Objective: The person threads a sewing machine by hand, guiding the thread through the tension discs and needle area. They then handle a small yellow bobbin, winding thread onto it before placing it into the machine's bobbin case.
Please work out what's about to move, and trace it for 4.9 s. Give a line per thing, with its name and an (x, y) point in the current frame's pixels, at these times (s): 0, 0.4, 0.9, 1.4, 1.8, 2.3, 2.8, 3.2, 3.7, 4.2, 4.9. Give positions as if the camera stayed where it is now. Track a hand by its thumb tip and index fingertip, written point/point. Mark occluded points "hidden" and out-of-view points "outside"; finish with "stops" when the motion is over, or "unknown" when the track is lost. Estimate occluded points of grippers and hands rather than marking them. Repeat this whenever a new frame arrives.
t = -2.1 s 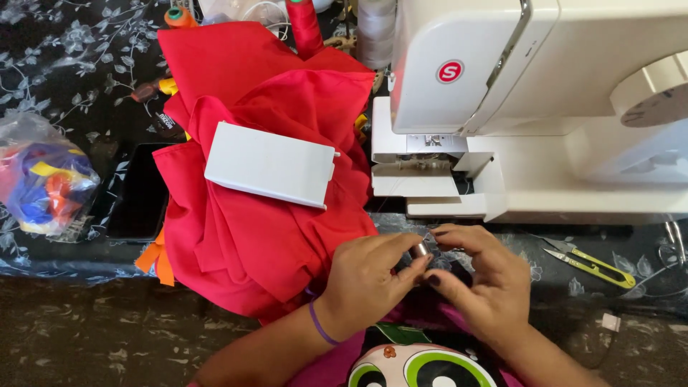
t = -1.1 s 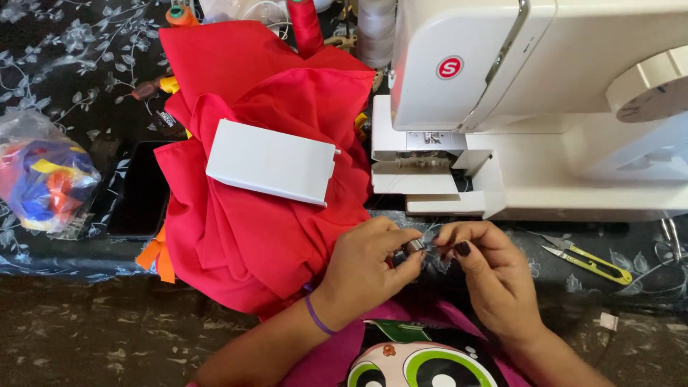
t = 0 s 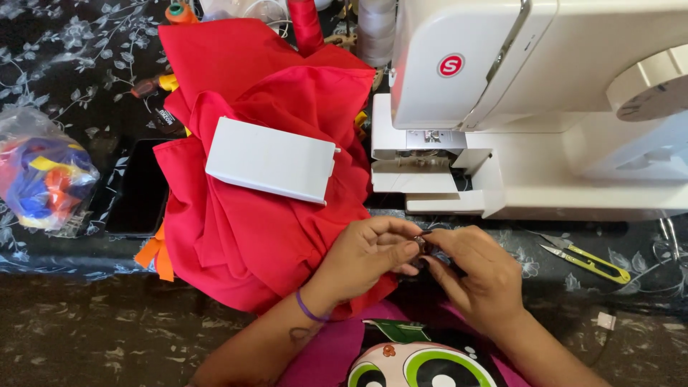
small metal bobbin case: (420, 244) (418, 246) (416, 238) (417, 237) (412, 233) (402, 227) (402, 226) (404, 230) (405, 239) (374, 221) (368, 228)
left hand: (415, 248)/(421, 236) (419, 263)/(426, 232) (414, 249)/(420, 226) (417, 252)/(424, 228) (415, 249)/(413, 225) (404, 240)/(401, 221) (404, 238)/(399, 221) (408, 246)/(402, 224) (412, 259)/(401, 230) (386, 239)/(370, 213) (381, 245)/(365, 220)
right hand: (428, 255)/(426, 241) (426, 259)/(427, 239) (438, 237)/(433, 234) (432, 236)/(429, 230) (430, 249)/(425, 246) (426, 259)/(414, 250) (414, 271)/(399, 264) (442, 260)/(428, 255) (444, 259)/(427, 258) (375, 197)/(417, 184) (392, 200)/(415, 176)

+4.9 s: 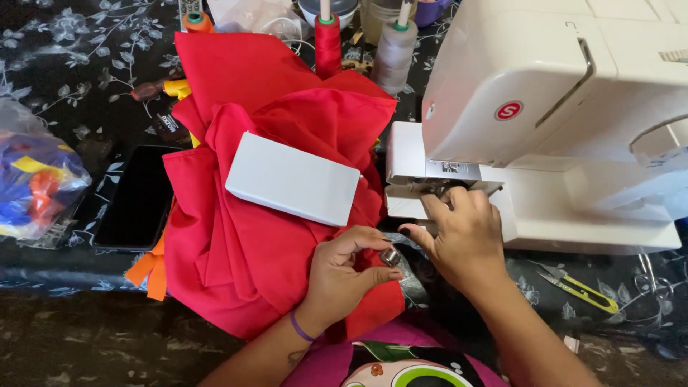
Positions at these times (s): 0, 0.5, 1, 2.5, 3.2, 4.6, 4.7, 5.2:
small metal bobbin case: (390, 256) (390, 256) (391, 257) (388, 254) (420, 249) (448, 221) (448, 218) (447, 207)
left hand: (402, 274)/(388, 248) (402, 274)/(389, 248) (402, 276)/(390, 249) (399, 273)/(384, 245) (425, 267)/(412, 239) (444, 234)/(445, 231) (445, 233)/(447, 224) (458, 230)/(454, 220)
right hand: (404, 227)/(427, 205) (443, 220)/(437, 222) (632, 332)/(643, 288) (435, 248)/(446, 243) (424, 267)/(435, 245) (447, 228)/(445, 202) stops

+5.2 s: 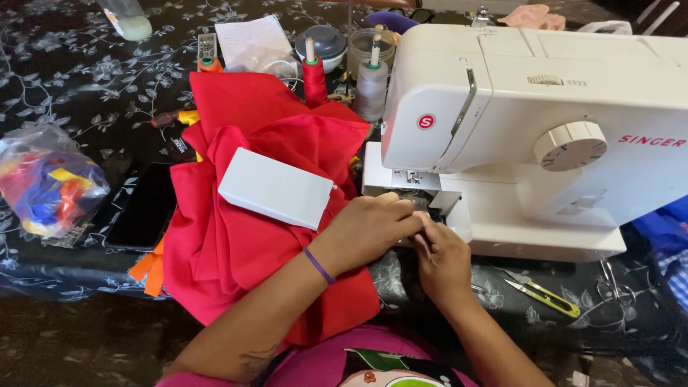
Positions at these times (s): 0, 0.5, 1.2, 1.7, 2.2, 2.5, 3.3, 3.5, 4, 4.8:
left hand: (417, 230)/(415, 222) (404, 209)/(404, 210) (414, 204)/(400, 208) (407, 199)/(399, 210) (405, 201)/(401, 209) (405, 194)/(393, 205) (414, 193)/(408, 192) (410, 189)/(407, 187) (410, 195)/(411, 186) (415, 197)/(412, 196)
right hand: (413, 231)/(413, 212) (420, 227)/(419, 202) (415, 232)/(418, 206) (413, 234)/(416, 207) (411, 236)/(415, 208) (450, 247)/(450, 226) unknown

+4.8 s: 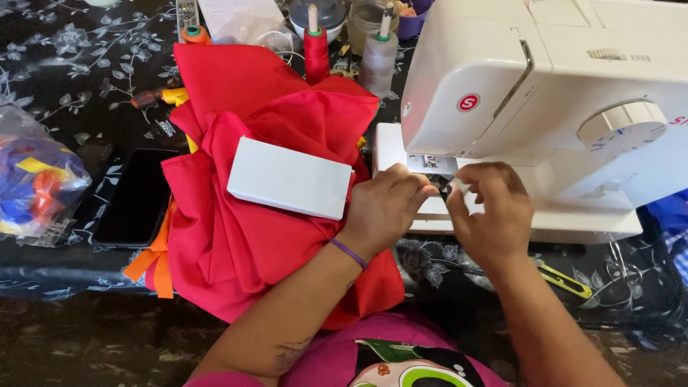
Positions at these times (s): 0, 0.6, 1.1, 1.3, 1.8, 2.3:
left hand: (432, 185)/(426, 184) (431, 189)/(430, 191) (431, 194)/(428, 190) (435, 195)/(431, 189) (437, 198)/(432, 194) (474, 248)/(474, 219)
right hand: (458, 186)/(457, 172) (463, 219)/(463, 211) (546, 269)/(542, 266) (554, 275)/(553, 269) (533, 266)/(528, 261) (510, 254)/(504, 244)

